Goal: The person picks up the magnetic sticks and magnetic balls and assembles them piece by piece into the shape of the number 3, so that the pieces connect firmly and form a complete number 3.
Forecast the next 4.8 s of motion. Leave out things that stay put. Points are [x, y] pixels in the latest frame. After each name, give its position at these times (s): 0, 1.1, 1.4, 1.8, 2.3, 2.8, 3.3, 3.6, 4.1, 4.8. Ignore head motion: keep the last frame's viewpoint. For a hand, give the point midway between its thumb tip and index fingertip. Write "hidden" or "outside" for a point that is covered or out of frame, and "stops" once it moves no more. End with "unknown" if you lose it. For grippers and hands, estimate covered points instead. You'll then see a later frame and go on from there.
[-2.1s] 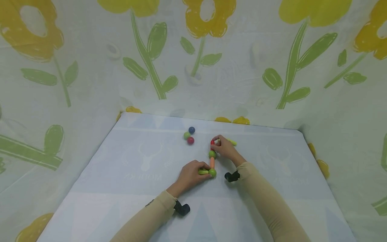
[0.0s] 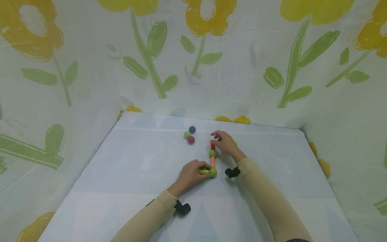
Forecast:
red magnetic ball: [191, 140] [191, 140] [191, 140] [192, 142] [195, 141] [204, 136] [212, 135] stops
right hand: [210, 139] [191, 139] [190, 141] [190, 142] [194, 141] [203, 136] [211, 136] stops

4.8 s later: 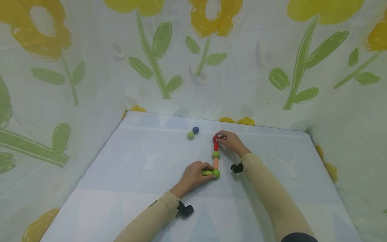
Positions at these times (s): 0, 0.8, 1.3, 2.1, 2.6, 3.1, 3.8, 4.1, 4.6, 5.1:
lime green magnetic stick: [227, 142] [227, 142] [227, 143] [224, 137] [214, 136] [207, 136] stops
right hand: [215, 139] [224, 142] [227, 144] [224, 139] [212, 136] [207, 137] [207, 139] [208, 139] [214, 137] [215, 138]

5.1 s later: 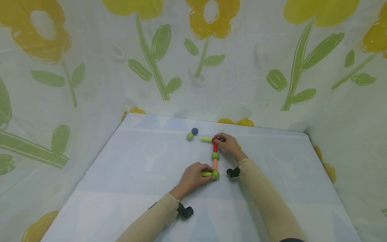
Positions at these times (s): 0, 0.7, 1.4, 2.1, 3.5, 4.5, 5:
green magnetic ball: [190, 137] [190, 137] [190, 137] [194, 137] [198, 138] stops
left hand: [213, 176] [189, 152] [186, 137] [192, 139] [197, 138] stops
right hand: [214, 139] [214, 140] [213, 140] [213, 140] [213, 139] [226, 140] [236, 145]

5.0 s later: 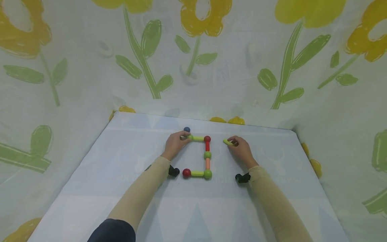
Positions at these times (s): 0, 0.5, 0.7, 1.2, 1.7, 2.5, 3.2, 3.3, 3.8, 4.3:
lime green magnetic stick: [228, 143] [228, 143] [227, 143] [223, 143] [214, 145] [198, 152] stops
right hand: [228, 144] [228, 144] [227, 144] [223, 145] [216, 147] [198, 153] [199, 155] [199, 155] [198, 156] [203, 152]

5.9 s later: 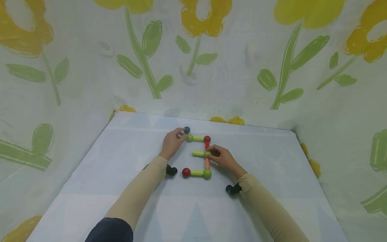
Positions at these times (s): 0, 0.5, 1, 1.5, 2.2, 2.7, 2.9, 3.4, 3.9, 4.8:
blue magnetic ball: [187, 130] [187, 130] [187, 130] [186, 130] [182, 135] [181, 143] [183, 147] [188, 152] stops
left hand: [184, 133] [181, 131] [184, 129] [186, 130] [181, 136] [181, 145] [182, 148] [187, 153] stops

